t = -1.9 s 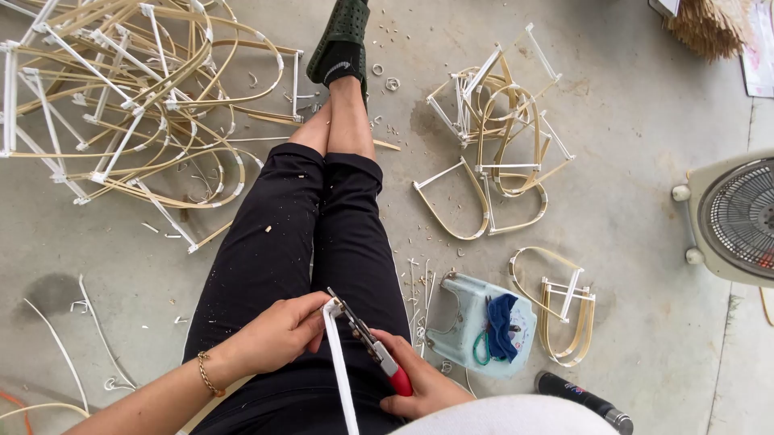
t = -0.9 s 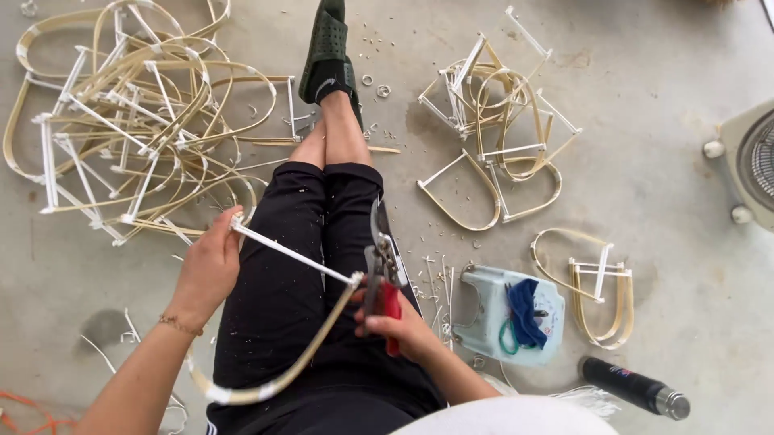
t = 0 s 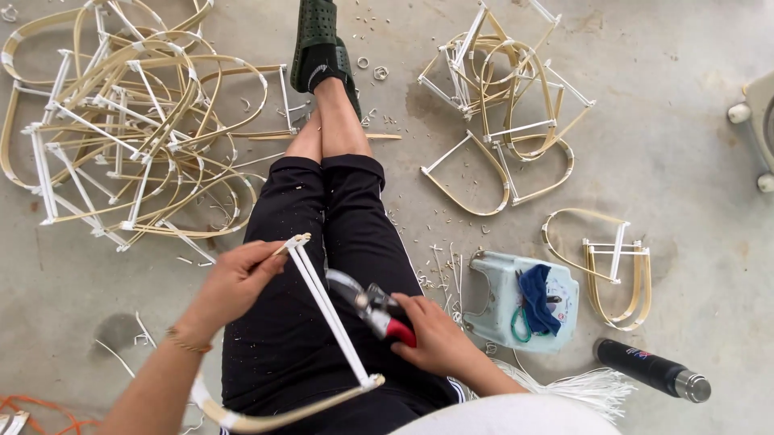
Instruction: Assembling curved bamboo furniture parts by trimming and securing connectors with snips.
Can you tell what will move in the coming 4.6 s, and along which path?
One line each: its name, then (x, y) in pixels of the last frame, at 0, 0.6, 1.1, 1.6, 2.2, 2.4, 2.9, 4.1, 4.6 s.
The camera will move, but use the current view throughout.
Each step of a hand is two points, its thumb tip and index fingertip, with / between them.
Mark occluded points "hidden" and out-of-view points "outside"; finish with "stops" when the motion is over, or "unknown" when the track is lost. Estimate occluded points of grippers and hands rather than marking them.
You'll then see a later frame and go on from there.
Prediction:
red-handled pruning snips: (375, 312) (341, 311) (341, 311) (391, 322) (375, 351) (377, 354) (382, 321) (412, 267) (412, 267)
U-shaped bamboo frame with white crossbar: (290, 344) (233, 379) (239, 365) (270, 384) (314, 400) (334, 400) (321, 404) hidden hidden
U-shaped bamboo frame with white crossbar: (469, 175) (469, 175) (469, 175) (469, 175) (469, 175) (469, 175) (469, 175) (463, 184) (400, 214)
left hand: (284, 261)/(295, 252) (319, 386)/(319, 371) (321, 365)/(314, 358) (260, 269)/(277, 239) (317, 322)/(335, 315) (326, 331)/(343, 327) (332, 332)/(348, 333) (283, 253)/(255, 226) (324, 239)/(304, 195)
right hand: (394, 349)/(394, 293) (342, 371)/(364, 383) (348, 343)/(355, 359) (419, 352)/(416, 325) (394, 413)/(372, 329) (395, 413)/(372, 332) (383, 353)/(384, 338) (431, 230)/(444, 218) (470, 246)/(452, 244)

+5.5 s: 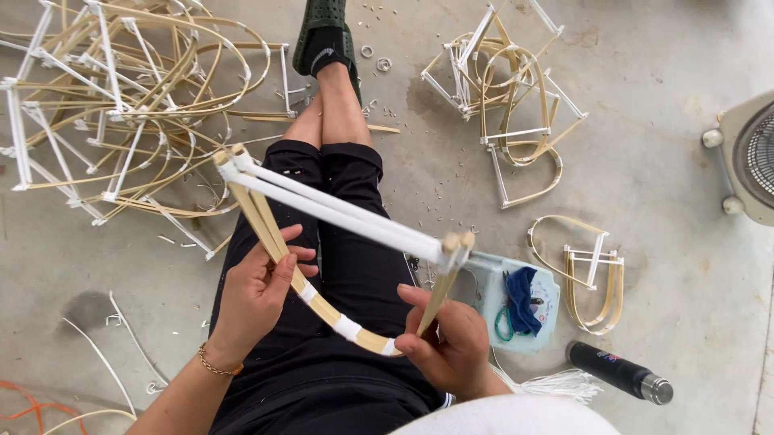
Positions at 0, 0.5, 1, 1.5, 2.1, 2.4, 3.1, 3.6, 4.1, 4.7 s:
red-handled pruning snips: (414, 265) (414, 265) (414, 265) (414, 265) (414, 265) (414, 265) (414, 265) (414, 265) (414, 265) (405, 290)
U-shaped bamboo frame with white crossbar: (345, 266) (321, 294) (317, 291) (321, 296) (397, 306) (366, 314) (305, 331) (302, 337) (318, 310) (270, 283)
left hand: (292, 257)/(299, 230) (272, 227)/(276, 209) (270, 223)/(271, 201) (264, 239)/(256, 222) (331, 375)/(336, 322) (367, 263)/(376, 234) (347, 332)/(345, 332) (360, 367)/(352, 363) (351, 330)/(343, 324) (224, 273)/(235, 241)
right hand: (398, 340)/(407, 289) (365, 353)/(379, 308) (355, 358)/(362, 320) (368, 354)/(371, 317) (385, 293)/(375, 265) (338, 311)/(321, 303) (377, 327)/(375, 352) (375, 355)/(391, 366) (365, 307)/(368, 324) (402, 313)/(425, 298)

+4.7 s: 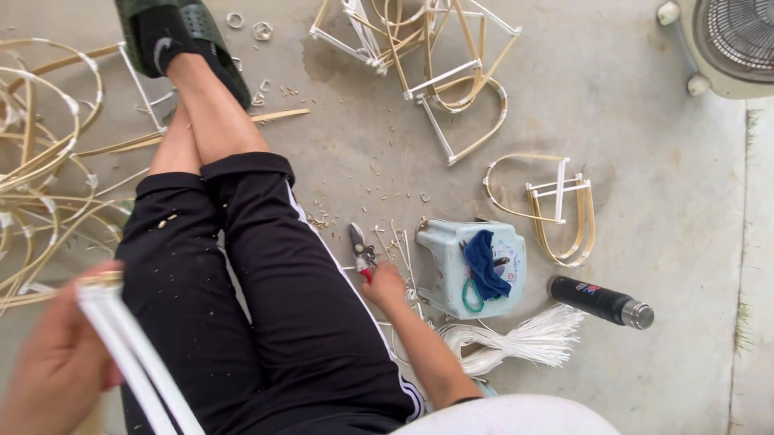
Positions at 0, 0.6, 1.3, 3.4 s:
red-handled pruning snips: (364, 256) (313, 364) (322, 384) (397, 55)
U-shaped bamboo frame with white crossbar: (127, 362) outside outside hidden
tangled bunch of bamboo frames: (417, 36) (417, 36) (417, 36) (408, 21)
left hand: (108, 330)/(109, 287) (227, 351)/(255, 335) (252, 371)/(273, 364) (193, 282)/(162, 261)
right hand: (365, 281)/(386, 259) (348, 426)/(320, 347) outside/(318, 364) (415, 65)/(419, 47)

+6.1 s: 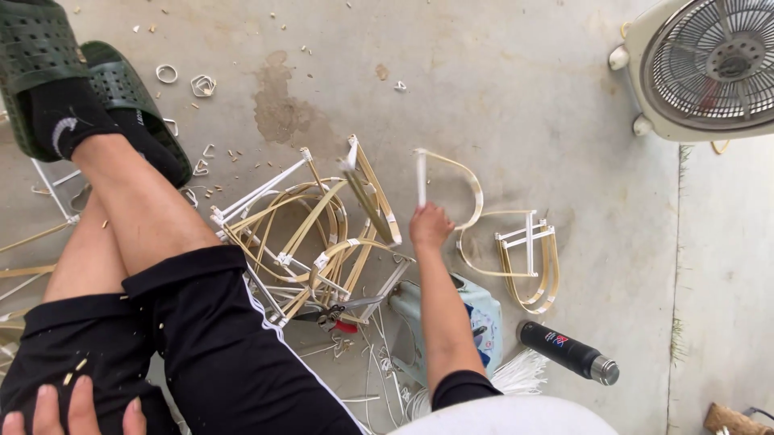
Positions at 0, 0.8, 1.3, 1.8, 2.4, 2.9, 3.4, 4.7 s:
red-handled pruning snips: (339, 317) (339, 317) (339, 317) (339, 317) (339, 317) (341, 270) (358, 304) (333, 311)
U-shaped bamboo frame with white crossbar: (445, 193) outside outside outside outside outside outside outside
left hand: (68, 284)/(33, 266) outside/(121, 405) outside/(77, 430) outside/(85, 434) outside/(26, 414) (17, 398)/(70, 383) (33, 422)/(90, 418) outside/(213, 434)
right hand: (418, 209)/(424, 211) (336, 390)/(287, 382) outside outside (322, 357)/(322, 323) (331, 294)/(365, 252) (372, 332)/(378, 298) (335, 367)/(335, 317)

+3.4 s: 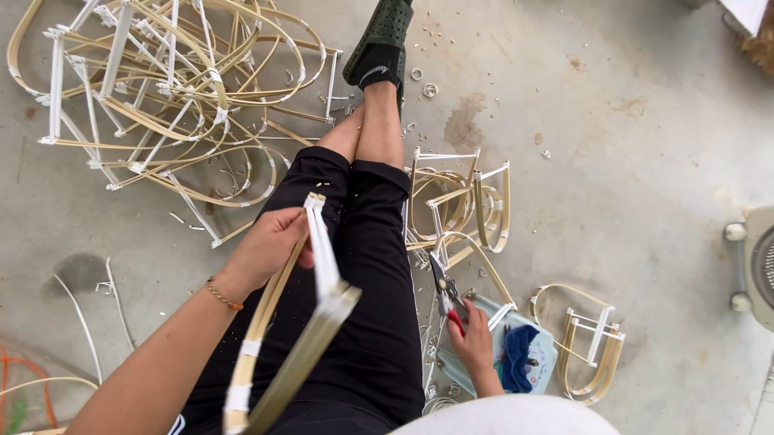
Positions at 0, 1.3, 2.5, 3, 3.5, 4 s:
red-handled pruning snips: (449, 296) (450, 271) (398, 362) (432, 312) (414, 293) (448, 346)
U-shaped bamboo frame with white crossbar: (290, 320) (325, 366) (361, 397) (299, 320) (317, 384) (353, 390)
left hand: (309, 212)/(321, 233) (353, 289)/(369, 285) (367, 320)/(372, 329) (293, 224)/(305, 207) (367, 333)/(380, 313) (360, 319)/(355, 335)
right hand: (451, 321)/(466, 298) (437, 308)/(444, 281) (391, 407)/(394, 344) (399, 352)/(401, 309) (382, 337)/(385, 290) (423, 404)/(421, 354)

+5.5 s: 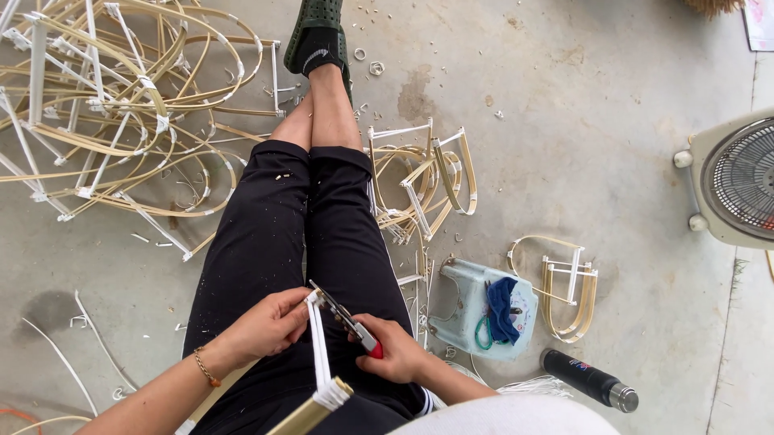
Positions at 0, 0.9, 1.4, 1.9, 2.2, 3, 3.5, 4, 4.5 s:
red-handled pruning snips: (356, 329) (309, 343) (332, 330) (285, 333) (268, 334) stops
U-shaped bamboo frame with white crossbar: hidden hidden hidden hidden (433, 195) (453, 262) (340, 262) (334, 249) (354, 247)
left hand: (313, 308)/(327, 314) (314, 260)/(313, 243) (352, 314)/(338, 310) (335, 267)/(323, 273) (306, 245)/(298, 208) (305, 236)/(298, 201) (287, 266)/(290, 231) (290, 257)/(302, 255) (285, 263)/(297, 245)
right hand: (362, 357)/(354, 330) (348, 360)/(328, 332) (372, 328)/(362, 307) (350, 342)/(354, 321) (402, 222)/(397, 220) (485, 259)/(500, 229) (342, 353)/(325, 329) (342, 347)/(335, 339) (363, 348)/(377, 334)

